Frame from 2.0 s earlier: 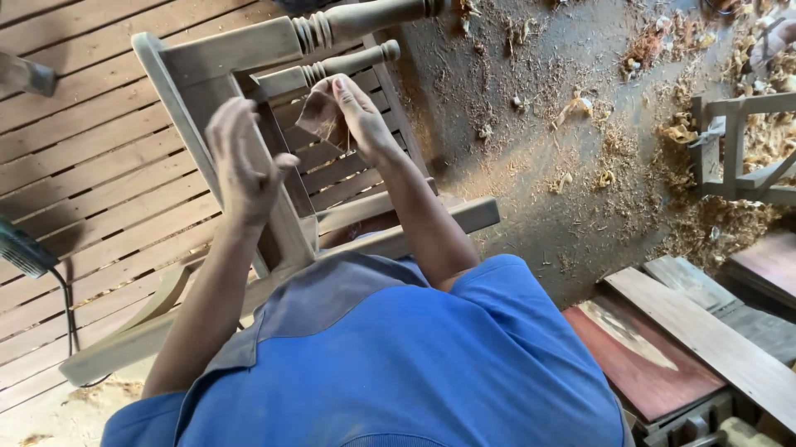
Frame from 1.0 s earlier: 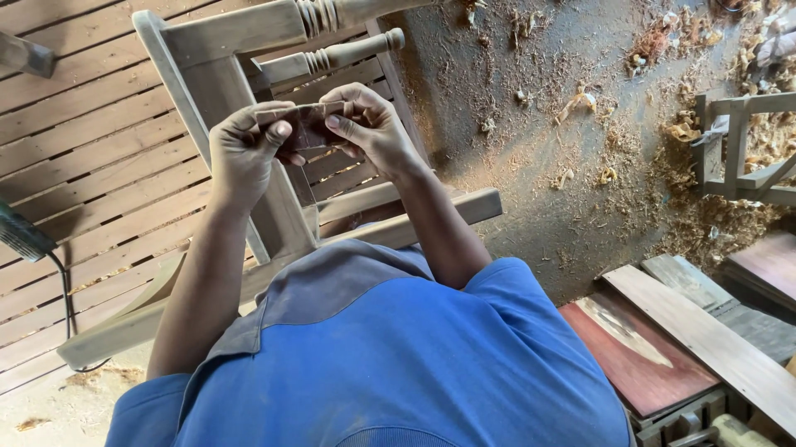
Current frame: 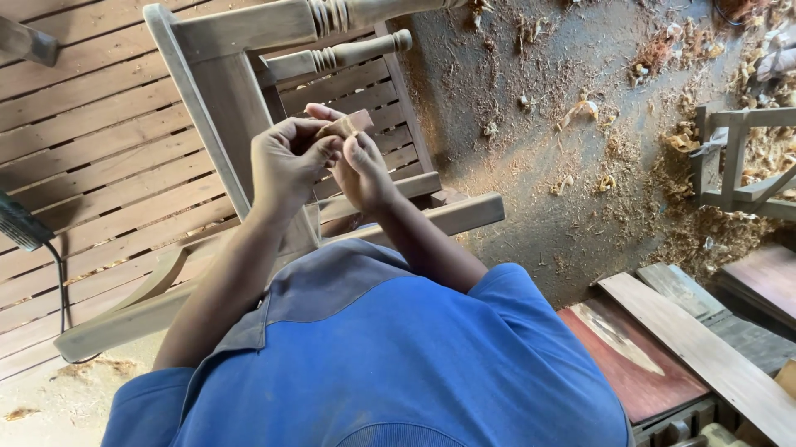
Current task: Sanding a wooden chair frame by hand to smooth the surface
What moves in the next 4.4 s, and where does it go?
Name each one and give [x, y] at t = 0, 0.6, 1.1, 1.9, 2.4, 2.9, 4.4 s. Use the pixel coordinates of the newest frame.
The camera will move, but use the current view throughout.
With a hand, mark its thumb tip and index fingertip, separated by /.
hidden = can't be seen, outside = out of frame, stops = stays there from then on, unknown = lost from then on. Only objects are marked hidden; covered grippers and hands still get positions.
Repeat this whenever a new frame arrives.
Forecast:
small piece of brown sandpaper: [350, 125] [387, 40] [328, 6] [337, 8] [325, 2] outside outside
left hand: [339, 138]/[332, 127] [272, 97]/[235, 80] [229, 90]/[155, 69] [217, 87]/[152, 62] [212, 92]/[149, 64] [217, 96]/[153, 68] [210, 97]/[140, 71]
right hand: [351, 136]/[319, 110] [377, 45]/[391, 11] [320, 8]/outside [320, 1]/outside outside/[315, 1] outside outside

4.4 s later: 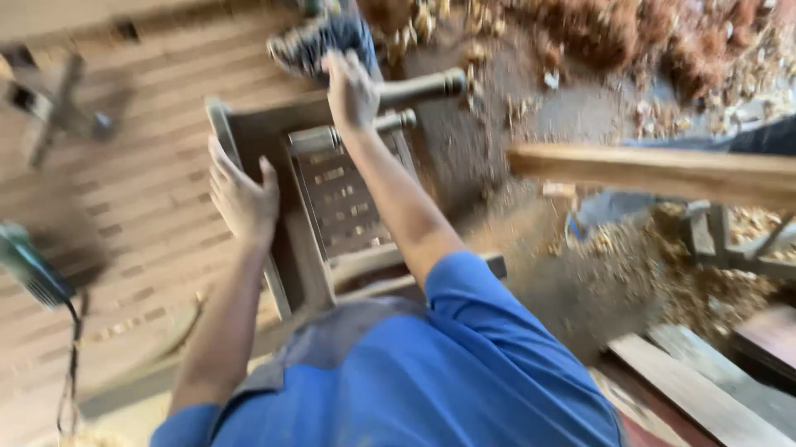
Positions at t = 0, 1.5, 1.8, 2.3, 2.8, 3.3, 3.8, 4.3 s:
small piece of brown sandpaper: [332, 62] [270, 313] [270, 325] [272, 289] [275, 250] [242, 120] [264, 191] [267, 123]
left hand: [265, 159]/[211, 136] [281, 323]/[271, 290] [284, 314]/[276, 287] [252, 290]/[219, 269] [332, 269]/[290, 235] [313, 145]/[268, 88] [331, 220]/[282, 177] [338, 156]/[289, 102]
right hand: [331, 68]/[328, 67] [263, 313]/[268, 304] [262, 342]/[273, 334] [336, 260]/[332, 248] [341, 282]/[331, 254] [369, 288]/[365, 283] [382, 265]/[376, 263] [388, 272]/[376, 269]

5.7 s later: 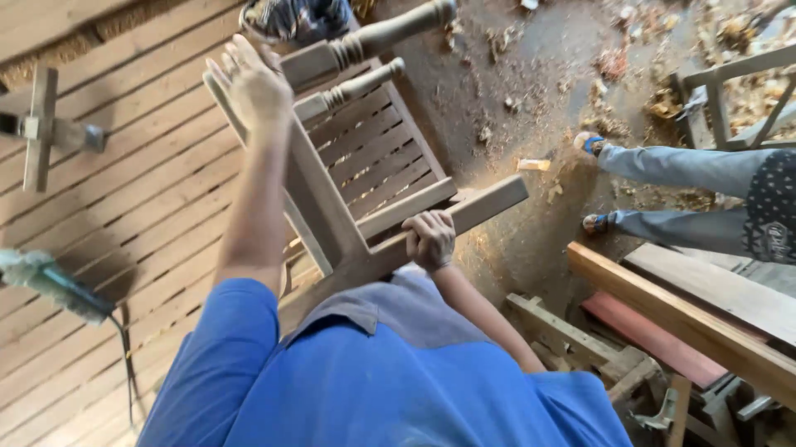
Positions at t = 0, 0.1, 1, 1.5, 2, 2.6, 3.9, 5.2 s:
small piece of brown sandpaper: hidden hidden hidden [236, 85] [250, 116] [278, 128] hidden hidden
left hand: [274, 58]/[236, 42] [269, 59]/[233, 42] [267, 69]/[241, 48] [267, 96]/[252, 78] [272, 125]/[262, 101] [298, 158]/[296, 133] [287, 134]/[263, 103] [266, 74]/[223, 49]

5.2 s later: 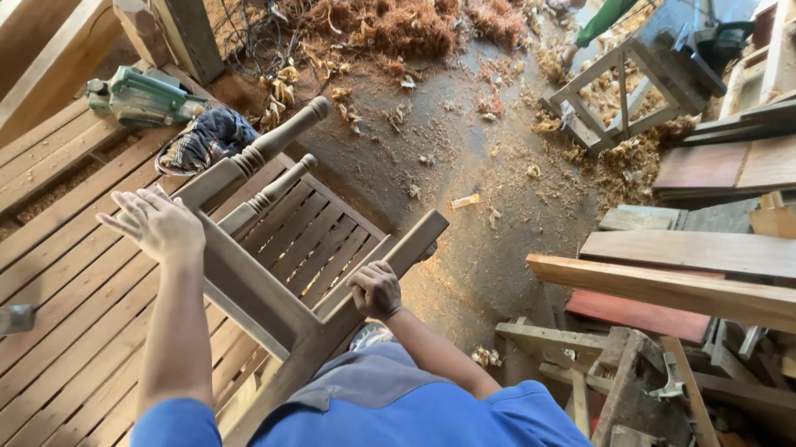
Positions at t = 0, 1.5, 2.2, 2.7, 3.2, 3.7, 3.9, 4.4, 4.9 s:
small piece of brown sandpaper: hidden hidden hidden [229, 233] [205, 226] [187, 196] [181, 184] hidden hidden
left hand: [180, 201]/[136, 192] [181, 219]/[133, 211] [288, 261]/[217, 254] [292, 246]/[221, 224] [264, 229]/[200, 220] [251, 219]/[190, 206] [234, 197]/[170, 182] [323, 269]/[271, 236] [249, 186]/[182, 174]
right hand: [354, 280]/[351, 287] [353, 265]/[350, 269] [367, 274]/[361, 281] [375, 267]/[364, 272] [376, 270]/[366, 275] [377, 267]/[366, 274] [378, 265]/[367, 270] [378, 259]/[366, 266] [375, 256]/[370, 260]

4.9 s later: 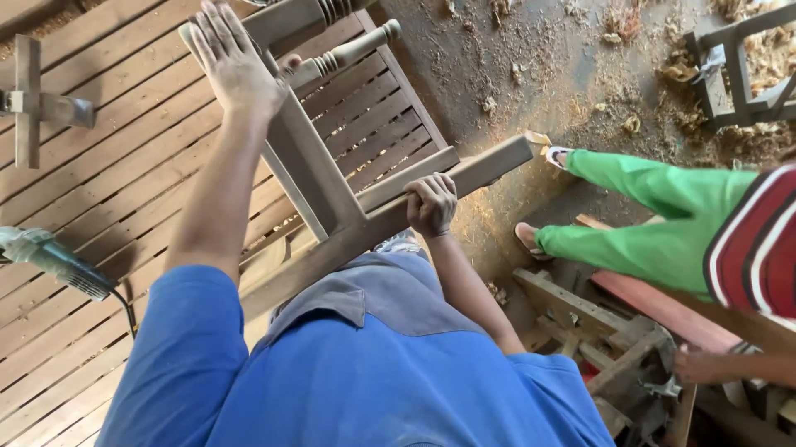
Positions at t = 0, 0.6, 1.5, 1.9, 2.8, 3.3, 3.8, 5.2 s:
left hand: [302, 56]/[226, 11] [333, 119]/[264, 78] [366, 192]/[317, 169] [321, 153]/[283, 128] [306, 87]/[254, 54] [320, 113]/[261, 83] unknown
right hand: [415, 189]/[409, 191] [417, 185]/[402, 186] [452, 141]/[442, 145] [444, 142]/[434, 147] [445, 154]/[438, 156] [444, 148]/[433, 150] [446, 148]/[439, 149] [556, 222]/[554, 211]

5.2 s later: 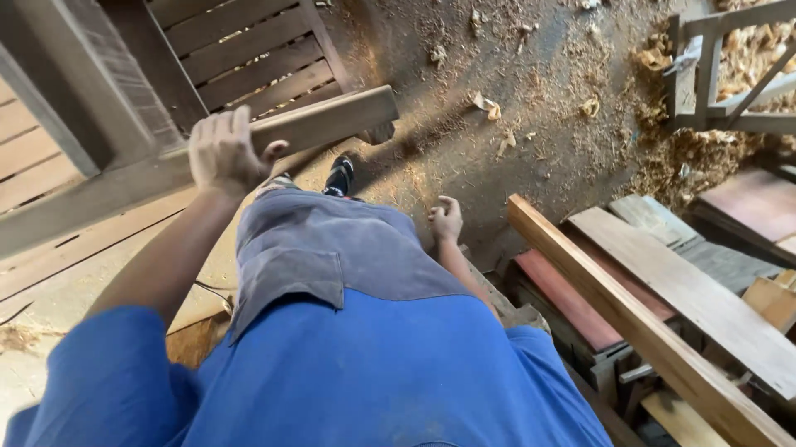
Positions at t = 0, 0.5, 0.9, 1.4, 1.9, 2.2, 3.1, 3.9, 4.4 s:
left hand: [287, 139]/[253, 111] [312, 93]/[303, 62] [282, 90]/[275, 68] [208, 156]/[143, 84] [152, 182]/[102, 124] outside outside outside [120, 166]/[70, 139]
right hand: [442, 208]/[441, 196] [434, 232]/[433, 226] [407, 192]/[405, 181] [423, 194]/[418, 190] [293, 159]/[280, 157] [221, 152]/[207, 151] [264, 72]/[253, 74] [266, 81]/[255, 85] [237, 82]/[226, 75]

